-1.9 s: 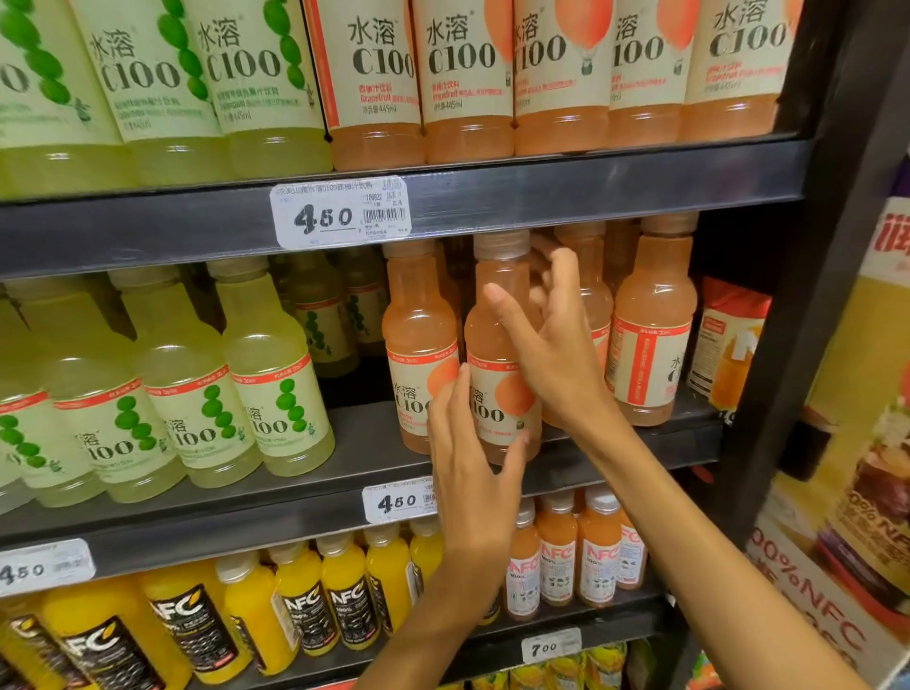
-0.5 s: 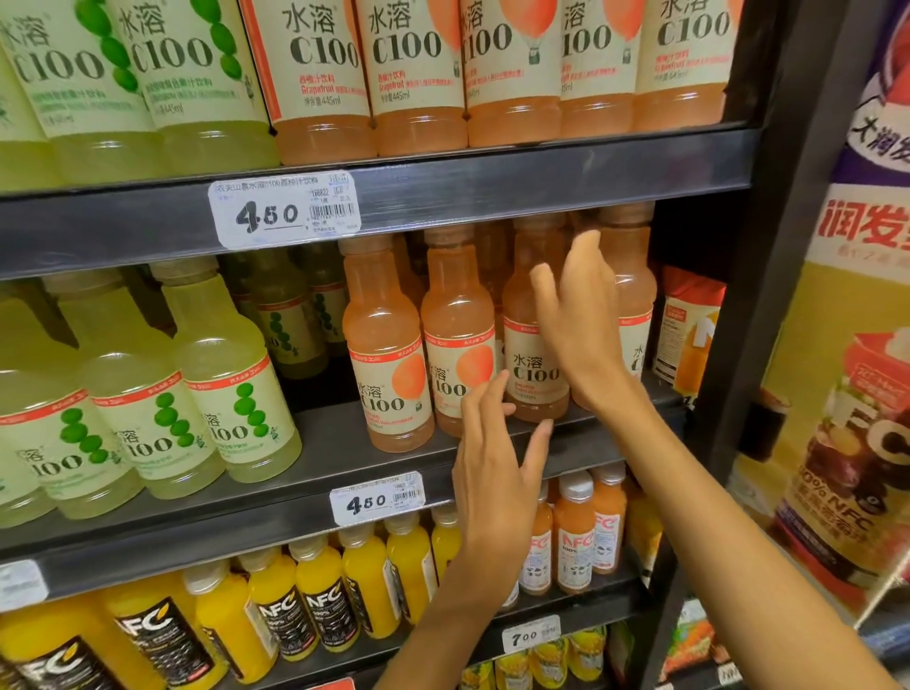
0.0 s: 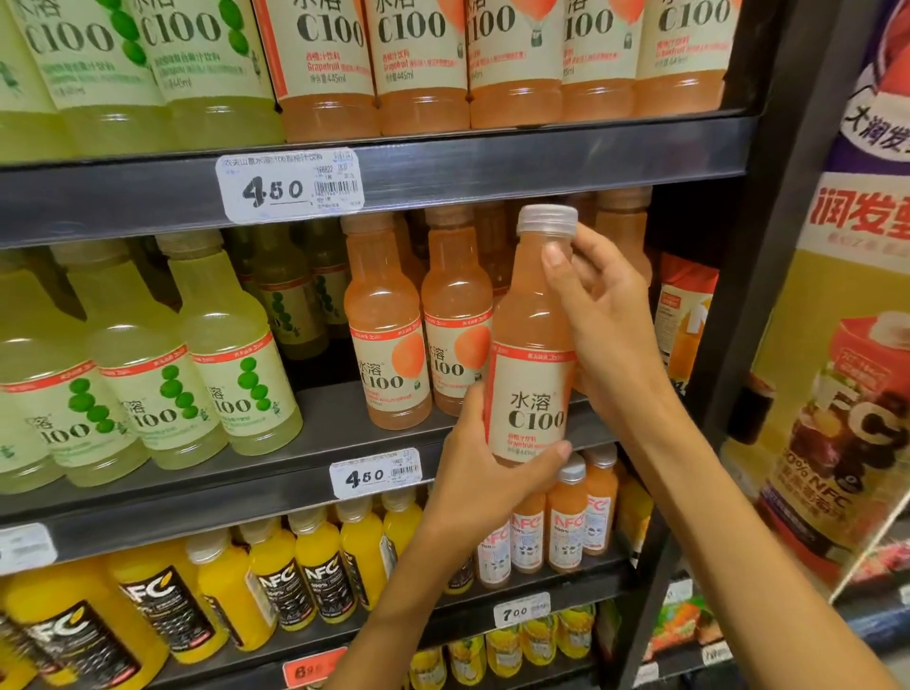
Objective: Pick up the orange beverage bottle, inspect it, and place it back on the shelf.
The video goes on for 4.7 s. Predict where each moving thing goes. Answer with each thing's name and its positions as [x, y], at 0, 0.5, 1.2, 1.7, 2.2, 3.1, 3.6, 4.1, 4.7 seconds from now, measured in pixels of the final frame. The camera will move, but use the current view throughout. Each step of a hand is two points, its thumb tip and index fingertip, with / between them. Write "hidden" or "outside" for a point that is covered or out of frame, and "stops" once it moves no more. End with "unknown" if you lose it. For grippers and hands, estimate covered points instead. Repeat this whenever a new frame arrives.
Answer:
orange C100 drink bottle: [533, 339] [520, 436] [473, 438] [482, 448] [476, 465] [448, 485] [470, 487] [502, 495] [496, 478]
left hand: [570, 452]/[524, 379] [536, 530]/[522, 439] [424, 434]/[491, 430] [437, 440]/[498, 451] [440, 456]/[532, 483] [425, 447]/[524, 487] [455, 468]/[537, 474] [430, 456]/[575, 465] [542, 583]/[519, 461]
right hand: [542, 251]/[545, 224] [509, 275]/[501, 274] [490, 245]/[474, 264] [472, 264]/[466, 277] [467, 261]/[423, 292] [446, 275]/[427, 296] [469, 270]/[454, 296] [475, 330]/[449, 352] [494, 249]/[472, 221]

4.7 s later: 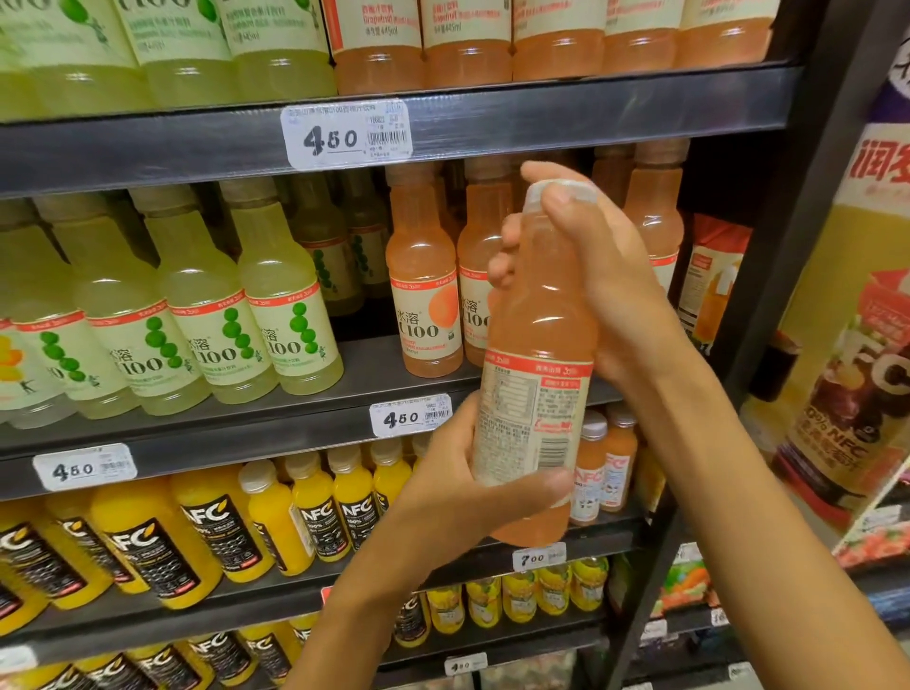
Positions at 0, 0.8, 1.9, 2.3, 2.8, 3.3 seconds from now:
orange C100 drink bottle: [539, 370] [513, 371] [512, 358] [509, 353] [501, 359] [489, 366]
left hand: [568, 489]/[549, 395] [526, 470]/[502, 389] [488, 404]/[521, 388] [462, 378]/[530, 385] [459, 377]/[555, 406] [455, 374]/[531, 387]
right hand: [535, 194]/[514, 169] [484, 330]/[475, 289] [534, 183]/[499, 211] [544, 183]/[480, 218] [501, 198]/[473, 210] [500, 190]/[460, 213]

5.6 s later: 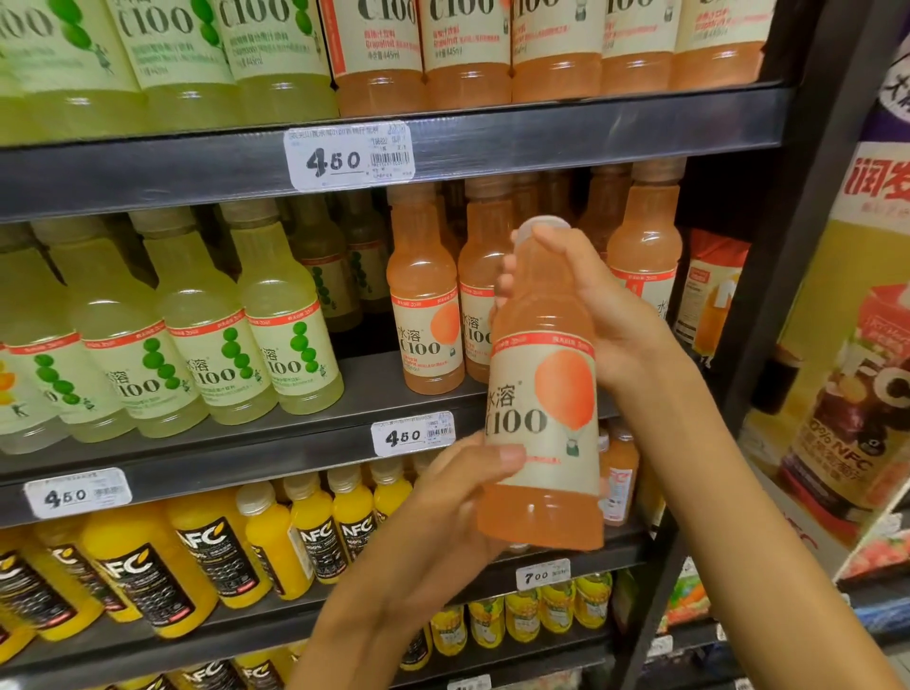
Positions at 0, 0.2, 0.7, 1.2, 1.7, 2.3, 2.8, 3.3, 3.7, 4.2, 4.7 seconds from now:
orange C100 drink bottle: [543, 387] [535, 360] [574, 303] [565, 284] [560, 279] stops
orange C100 drink bottle: [646, 253] [646, 253] [646, 253] [646, 253] [646, 253] [646, 253] [662, 267] [635, 326] [538, 338] [514, 352] [508, 383]
left hand: [548, 467]/[565, 439] [556, 431]/[546, 390] [584, 372]/[541, 314] [590, 364]/[523, 310] [576, 373]/[519, 316] [558, 372]/[540, 331] [667, 378]/[601, 305] [640, 438]/[610, 358] [587, 440]/[544, 371] [491, 414]/[497, 365] [498, 384]/[603, 423]
right hand: [517, 228]/[510, 241] [522, 223]/[505, 237] [565, 208]/[585, 193] [555, 212]/[569, 225] [552, 241]/[580, 204] [649, 213]/[670, 182] [624, 224]/[661, 198] [636, 187]/[613, 193] [546, 186]/[534, 204] [521, 185]/[514, 206] [520, 211]/[490, 218]

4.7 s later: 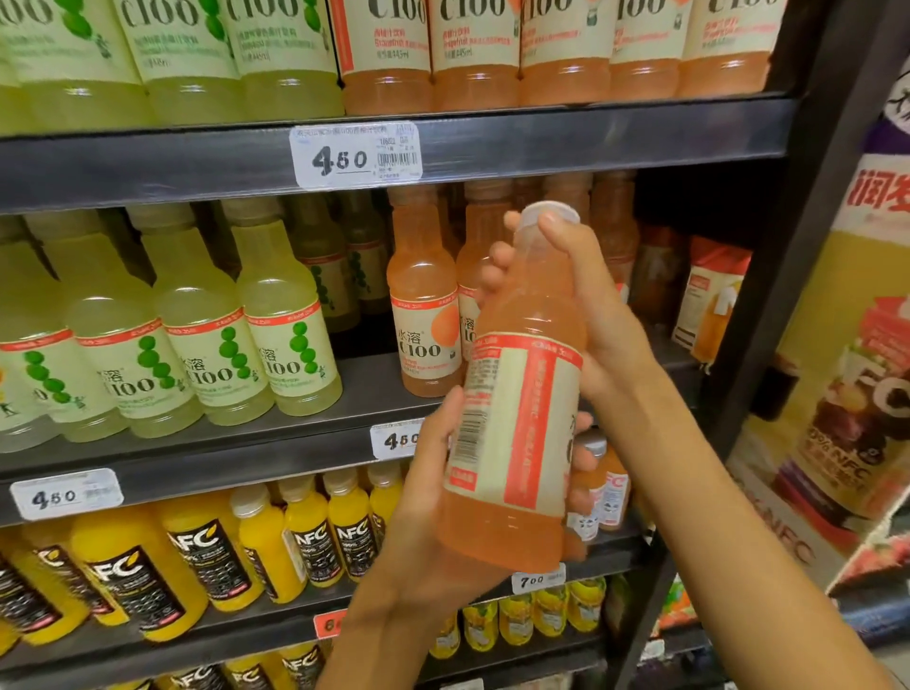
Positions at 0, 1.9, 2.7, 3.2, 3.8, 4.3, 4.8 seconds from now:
orange C100 drink bottle: [523, 391] [536, 418] [533, 380] [544, 381] [549, 401] [536, 409] [516, 414]
left hand: [504, 390]/[608, 430] [499, 480]/[587, 437] [532, 486]/[504, 400] [548, 500]/[537, 426] [480, 398]/[571, 416] [473, 401]/[572, 434] [478, 397]/[538, 402]
right hand: [528, 214]/[497, 221] [519, 274]/[505, 295] [506, 352]/[467, 298] [593, 211]/[503, 236] [557, 205]/[488, 236] [519, 214]/[470, 237] [506, 218]/[474, 259]

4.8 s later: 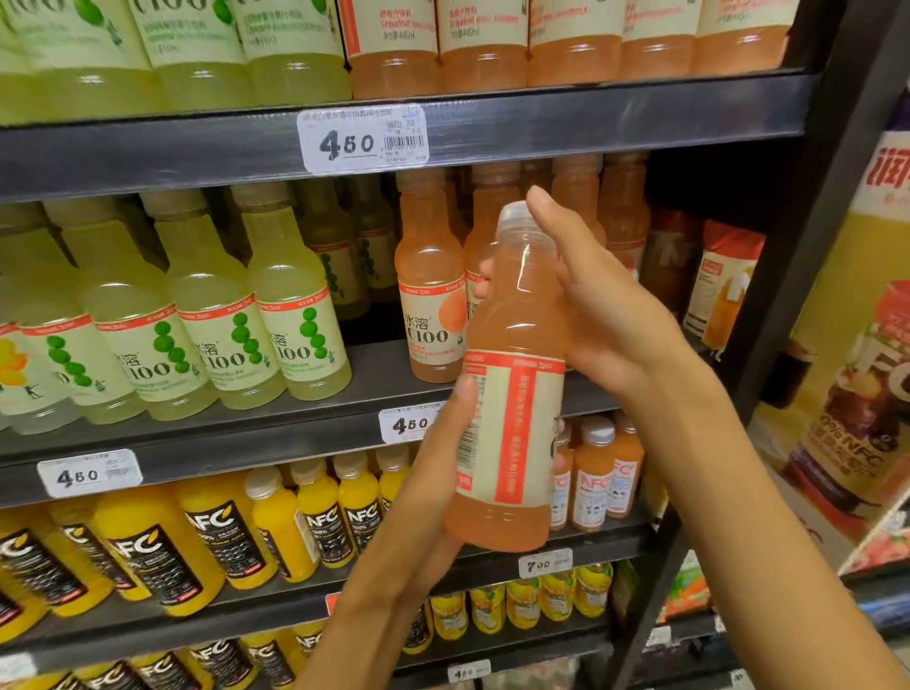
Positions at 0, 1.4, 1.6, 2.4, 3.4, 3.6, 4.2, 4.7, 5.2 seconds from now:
orange C100 drink bottle: [513, 381] hidden [537, 384] [518, 355] [528, 383] [529, 384] [534, 364] [542, 348] [555, 355]

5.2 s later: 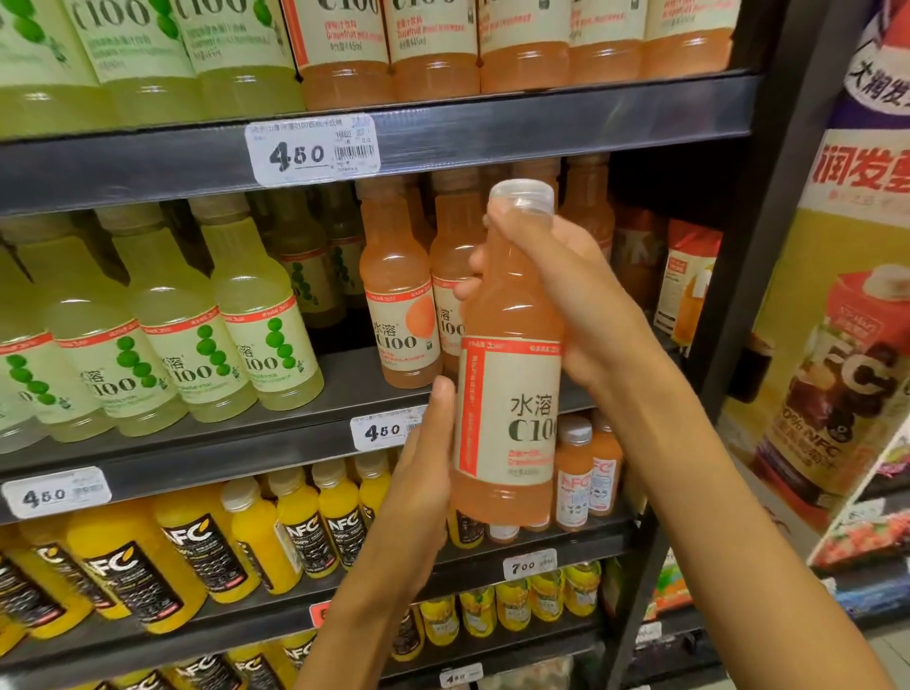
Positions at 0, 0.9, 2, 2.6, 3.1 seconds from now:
orange C100 drink bottle: [510, 359] [626, 282] [620, 258] stops
left hand: [455, 381]/[512, 368] [663, 377]/[597, 307] [631, 334]/[573, 277] [562, 324]/[508, 272] [570, 328]/[517, 280]
right hand: [484, 210]/[473, 225] [631, 161]/[624, 155] [629, 228]/[640, 213] [638, 254]/[661, 218] [624, 274]/[643, 235]

